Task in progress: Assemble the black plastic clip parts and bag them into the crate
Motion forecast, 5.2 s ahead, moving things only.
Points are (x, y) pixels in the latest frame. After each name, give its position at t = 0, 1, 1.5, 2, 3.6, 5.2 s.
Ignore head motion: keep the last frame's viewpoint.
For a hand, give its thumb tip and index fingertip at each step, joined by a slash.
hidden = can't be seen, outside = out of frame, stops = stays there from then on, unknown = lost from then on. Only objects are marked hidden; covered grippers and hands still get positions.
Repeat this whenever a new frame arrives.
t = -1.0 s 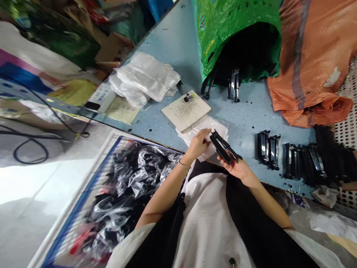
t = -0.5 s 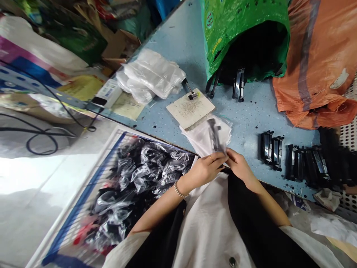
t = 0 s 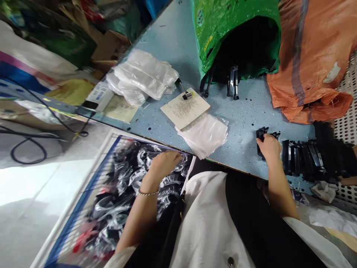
black plastic clip set: (261, 142) (221, 144) (178, 162) hidden hidden hidden
black plastic clip set: (273, 148) (273, 148) (273, 148) (274, 143) (225, 141) hidden
small clear plastic bag: (204, 136) (206, 132) (179, 160) hidden hidden hidden
left hand: (180, 156)/(180, 158) (205, 142)/(214, 132) (196, 174)/(200, 167) unknown
right hand: (258, 139)/(261, 137) (221, 147)/(219, 148) (227, 158)/(222, 154) (268, 143)/(270, 140) (224, 147)/(221, 146) (237, 93)/(238, 93)

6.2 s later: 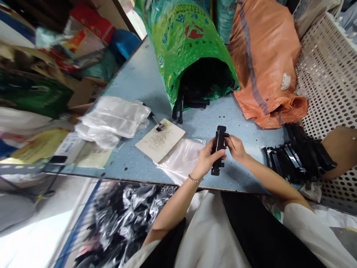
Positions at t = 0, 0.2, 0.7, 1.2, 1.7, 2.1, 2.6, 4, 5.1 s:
black plastic clip set: (219, 150) (217, 153) (219, 156) (211, 165) (208, 152) (228, 160) (219, 153) stops
black plastic clip set: (196, 103) (196, 103) (196, 103) (196, 103) (196, 103) (191, 98) (206, 134) (208, 154) (208, 154)
black plastic clip set: (178, 109) (178, 109) (178, 109) (178, 109) (178, 109) (178, 109) (178, 109) (188, 133) (206, 144)
left hand: (224, 150)/(221, 140) (222, 150)/(220, 140) (223, 165)/(214, 140) (217, 160)/(210, 142) (214, 147)/(214, 140) (230, 154)/(228, 145) (213, 133)/(213, 133) (190, 133)/(192, 128) (211, 148)/(204, 138)
right hand: (226, 138)/(225, 145) (226, 143)/(228, 143) (229, 143)/(229, 158) (222, 149)/(224, 152) (214, 162)/(220, 163) (201, 104)/(200, 101) (223, 131)/(221, 133) (199, 132)/(201, 141) (212, 151)/(215, 163)

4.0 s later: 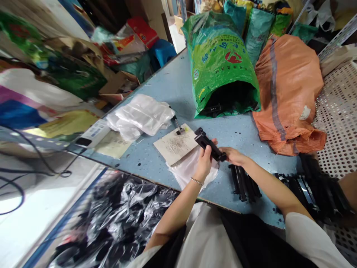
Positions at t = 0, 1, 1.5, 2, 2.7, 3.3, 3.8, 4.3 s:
black plastic clip set: (209, 145) (232, 163) (226, 162) (234, 170) (245, 181) stops
black plastic clip set: hidden hidden hidden hidden (217, 114) (230, 165) (222, 170) (233, 182)
left hand: (212, 146)/(211, 140) (233, 167)/(224, 154) (225, 160)/(218, 150) unknown
right hand: (217, 145)/(216, 154) (230, 168)/(229, 180) (227, 164)/(224, 174) (225, 170)/(226, 177) (222, 118)/(222, 114) (231, 149)/(232, 152) (220, 189)/(225, 196) (224, 118)/(227, 115)

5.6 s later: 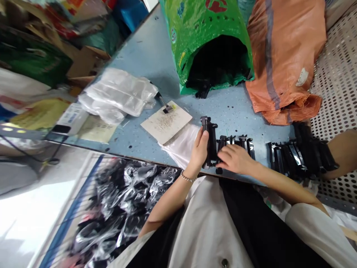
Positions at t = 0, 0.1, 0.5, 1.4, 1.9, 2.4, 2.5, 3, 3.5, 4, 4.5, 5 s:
black plastic clip set: (223, 145) (223, 145) (223, 145) (223, 145) (223, 145) (223, 145) (223, 145) (223, 145) (223, 145) (217, 150) (207, 158) (198, 157)
black plastic clip set: (210, 141) (215, 144) (216, 148) (225, 149) (213, 156) (204, 158) (204, 154) (158, 187) hidden hidden hidden hidden
small clear plastic bag: (182, 146) (182, 146) (182, 146) (192, 146) (188, 146) (188, 145) (186, 147) (152, 181) hidden hidden hidden hidden
left hand: (208, 131)/(210, 127) (211, 134)/(213, 131) (217, 140)/(217, 136) (195, 148)/(193, 150) (182, 149)/(190, 148) (186, 152)/(195, 140) (191, 159)/(202, 147) (168, 186)/(170, 182) (176, 195)/(172, 198) (199, 148)/(199, 150) (188, 148)/(195, 139) (186, 152)/(195, 140)
right hand: (216, 159)/(221, 157) (216, 165)/(222, 164) (244, 149)/(244, 138) (229, 162)/(223, 163) (221, 160)/(211, 169) (213, 160)/(204, 170) (212, 156)/(205, 166) (206, 173)/(202, 166) (236, 145)/(229, 141) (232, 147)/(232, 146) (214, 165)/(217, 170) (210, 159)/(214, 164)

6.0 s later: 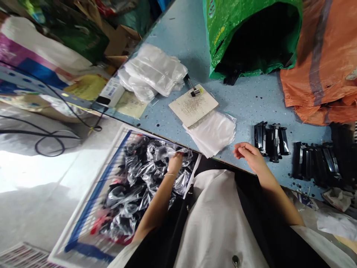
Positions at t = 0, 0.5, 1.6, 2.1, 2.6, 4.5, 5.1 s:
black plastic clip set: (274, 142) (274, 142) (274, 142) (274, 142) (274, 143) (197, 166) (114, 180)
black plastic clip set: (261, 138) (263, 138) (230, 135) hidden hidden hidden hidden
small clear plastic bag: hidden hidden hidden (213, 133) (213, 133) (194, 168) (111, 183)
right hand: (238, 148)/(235, 148) (267, 131)/(257, 127) (232, 152)/(233, 153) (240, 152)/(236, 149) (280, 140)/(280, 139) (223, 163)/(217, 159) (275, 137)/(273, 133)

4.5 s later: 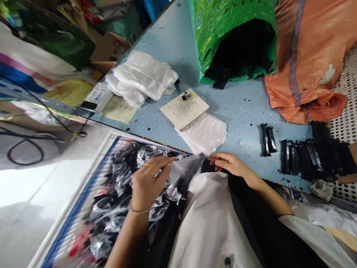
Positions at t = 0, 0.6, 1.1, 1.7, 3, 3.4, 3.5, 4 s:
black plastic clip set: (268, 139) (265, 139) (269, 138) (246, 142) hidden hidden hidden hidden
black plastic clip set: (189, 165) (100, 187) hidden hidden hidden hidden hidden hidden
small clear plastic bag: (186, 167) (97, 191) hidden hidden hidden hidden hidden hidden
left hand: (172, 162)/(179, 159) (77, 200)/(78, 206) (129, 166)/(131, 168) (209, 133)/(209, 134) unknown
right hand: (214, 161)/(209, 158) (263, 135)/(262, 132) (270, 145)/(273, 145) (247, 149)/(246, 152) (227, 147)/(227, 144) stops

